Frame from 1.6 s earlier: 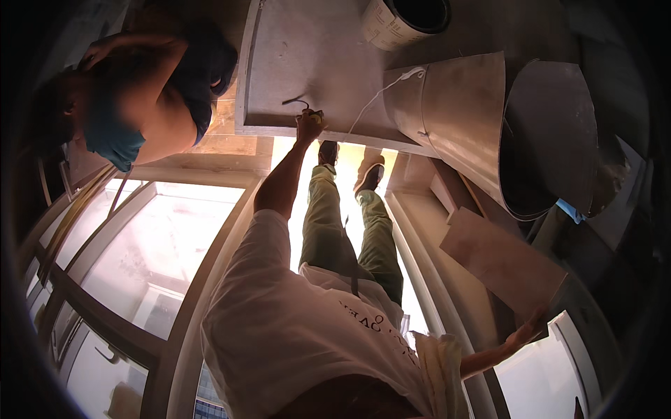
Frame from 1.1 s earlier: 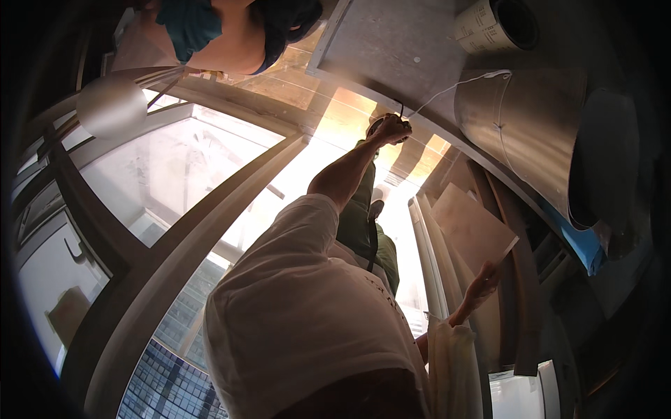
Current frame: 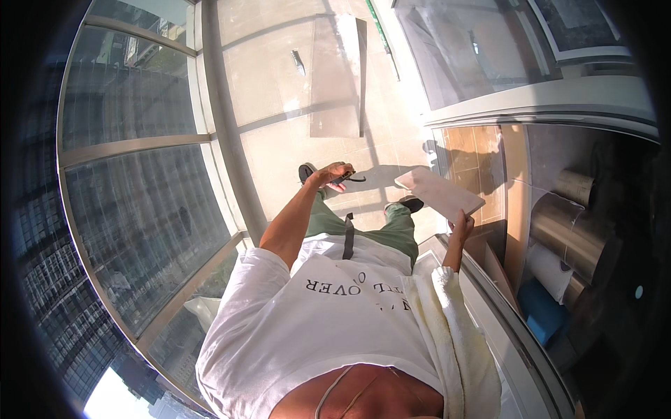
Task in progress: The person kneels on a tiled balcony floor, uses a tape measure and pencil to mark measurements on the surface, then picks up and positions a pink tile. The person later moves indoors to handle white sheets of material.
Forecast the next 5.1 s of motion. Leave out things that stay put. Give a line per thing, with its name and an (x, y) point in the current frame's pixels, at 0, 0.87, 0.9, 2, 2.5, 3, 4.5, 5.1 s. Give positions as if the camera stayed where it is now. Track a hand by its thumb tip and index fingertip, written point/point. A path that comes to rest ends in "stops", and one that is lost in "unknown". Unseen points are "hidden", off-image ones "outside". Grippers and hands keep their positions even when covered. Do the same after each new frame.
pink rectangular tile: (440, 194) (328, 90) (325, 89) (332, 56) (334, 61) stops
yellow and black tape measure: (338, 180) (211, 71) (212, 65) hidden hidden hidden hidden hidden
left hand: (350, 170)/(352, 173) (222, 63)/(220, 69) (223, 57)/(221, 62) (291, 17)/(292, 17) (316, 29)/(318, 29) (345, 51)/(351, 52) stops
right hand: (461, 209)/(461, 213) (329, 104)/(330, 110) (327, 102)/(328, 108) (305, 53)/(307, 57) (306, 54)/(305, 57) (306, 70)/(305, 77) (313, 69)/(310, 73) (312, 70)/(310, 74)

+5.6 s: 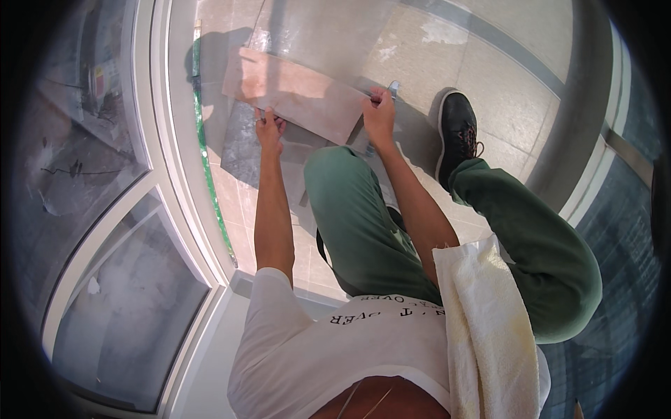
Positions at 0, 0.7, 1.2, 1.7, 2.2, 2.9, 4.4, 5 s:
gray metal knife: (392, 92) (392, 92) (392, 92) (392, 92) (392, 92) (392, 92) (389, 117) (261, 54)
left hand: (269, 109)/(258, 107) (271, 108)/(259, 106) (272, 108)/(254, 107) (271, 108)/(252, 106) (272, 109)/(255, 105) (273, 111)/(257, 107) (310, 106)/(273, 76) (311, 109)/(274, 77)
right hand: (365, 100)/(373, 92) (370, 93)/(377, 92) (371, 95)/(376, 91) (371, 93)/(369, 90) (297, 69)/(296, 55) (281, 64)/(277, 59) (385, 120)/(395, 126) (300, 59)/(311, 48)

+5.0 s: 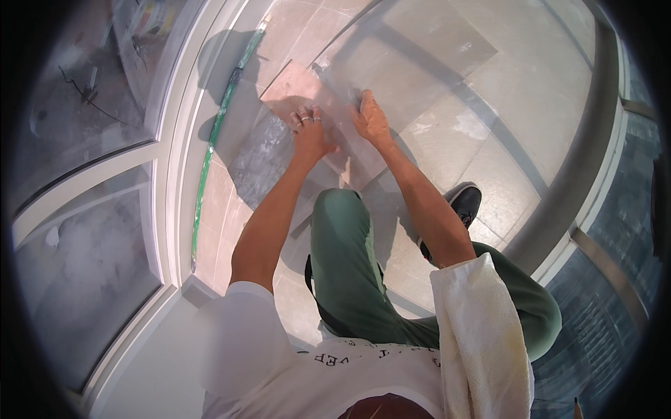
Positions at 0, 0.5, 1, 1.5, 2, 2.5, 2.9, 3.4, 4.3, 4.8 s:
gray metal knife: (356, 96) (329, 76) (326, 74) (357, 108) (409, 157) (357, 104) (323, 76) (319, 74) (353, 108) (404, 157)
right hand: (350, 104)/(361, 98) (331, 90)/(337, 84) (329, 91)/(332, 85) (360, 123)/(362, 114) (413, 176)/(417, 169) (356, 110)/(362, 102) (329, 91)/(336, 86) (328, 90)/(335, 87) (360, 123)/(363, 115) (411, 177)/(414, 166)

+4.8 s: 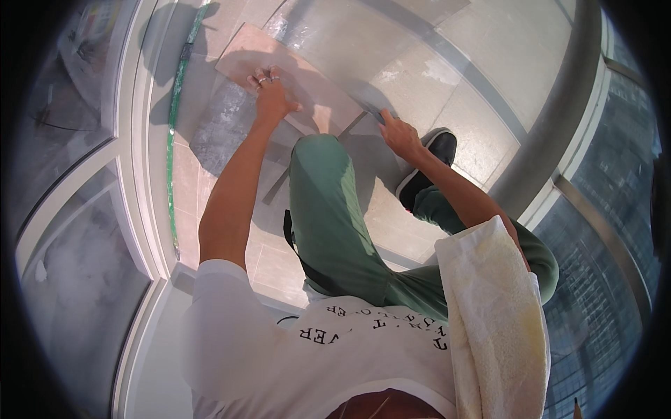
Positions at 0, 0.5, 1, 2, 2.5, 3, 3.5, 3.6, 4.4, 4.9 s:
large thin gray sheet: (362, 34) (362, 34) (375, 7) (369, 24) stops
gray metal knife: (373, 107) (400, 106) (400, 106) (400, 106) (332, 56) (280, 38) (277, 34) (275, 35) (276, 36) (320, 65)
right hand: (383, 127)/(385, 116) (405, 91)/(412, 83) outside (424, 104)/(422, 82) (337, 68)/(343, 56) (291, 53)/(297, 44) (290, 50)/(298, 45) (290, 51)/(297, 46) (292, 53)/(299, 45) (330, 82)/(335, 75)

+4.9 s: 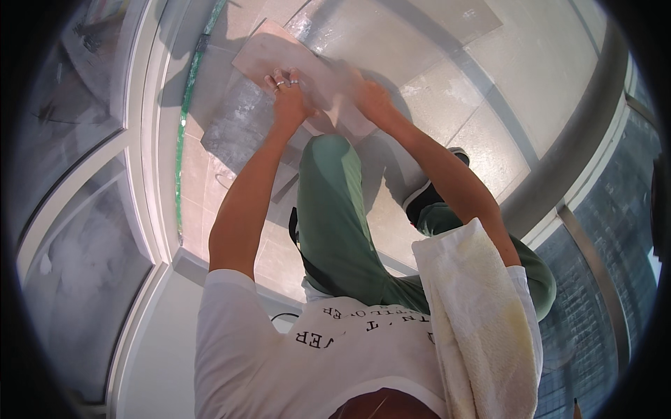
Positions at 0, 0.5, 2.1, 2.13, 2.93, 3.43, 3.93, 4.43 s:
large thin gray sheet: (396, 37) (396, 37) (410, 18) (404, 16) (410, 28) (536, 92) (549, 130) (508, 121)
gray metal knife: (341, 71) (380, 112) (413, 136) stops
left hand: (314, 113)/(293, 70) (311, 110)/(293, 68) (313, 121)/(294, 76) (312, 120)/(294, 75) (315, 114)/(295, 69) (316, 110)/(297, 67) (309, 106)/(287, 76) (301, 220)/(295, 209)
right hand: (349, 89)/(355, 81) (378, 121)/(383, 109) (470, 4)/outside (468, 1)/outside outside (611, 80)/(604, 68) (593, 176)/(585, 163) (567, 172)/(562, 164)

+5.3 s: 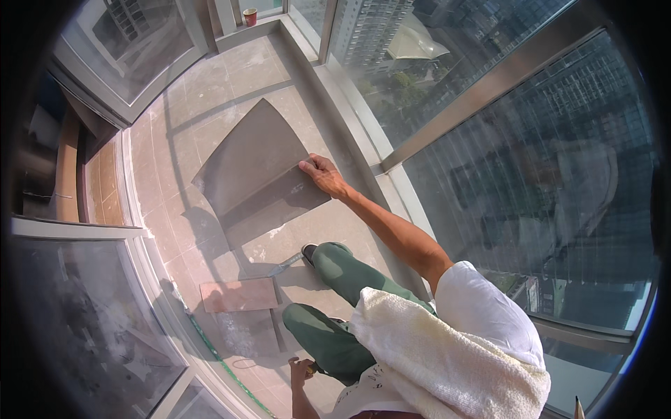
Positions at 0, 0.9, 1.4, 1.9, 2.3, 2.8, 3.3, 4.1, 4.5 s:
yellow and black tape measure: (309, 368) (247, 220) (229, 134) (244, 120) (288, 107) (295, 111) (298, 118) (303, 122) (305, 117)
large thin gray sheet: (262, 173) (261, 88) (236, 64) (267, 68) (304, 55) (307, 56) (311, 63) (320, 66) (320, 62)
left hand: (310, 363)/(302, 359) (225, 144)/(266, 184) (228, 109)/(236, 130) (234, 96)/(256, 99) (274, 84)/(293, 91) (278, 89)/(298, 94) (280, 100)/(302, 101) (285, 100)/(308, 105) (287, 99)/(309, 101)
right hand: (300, 164)/(299, 167) (300, 120)/(306, 131) (273, 79)/(268, 92) (354, 160)/(353, 168) (407, 187)/(403, 193) (397, 165)/(392, 170) stops

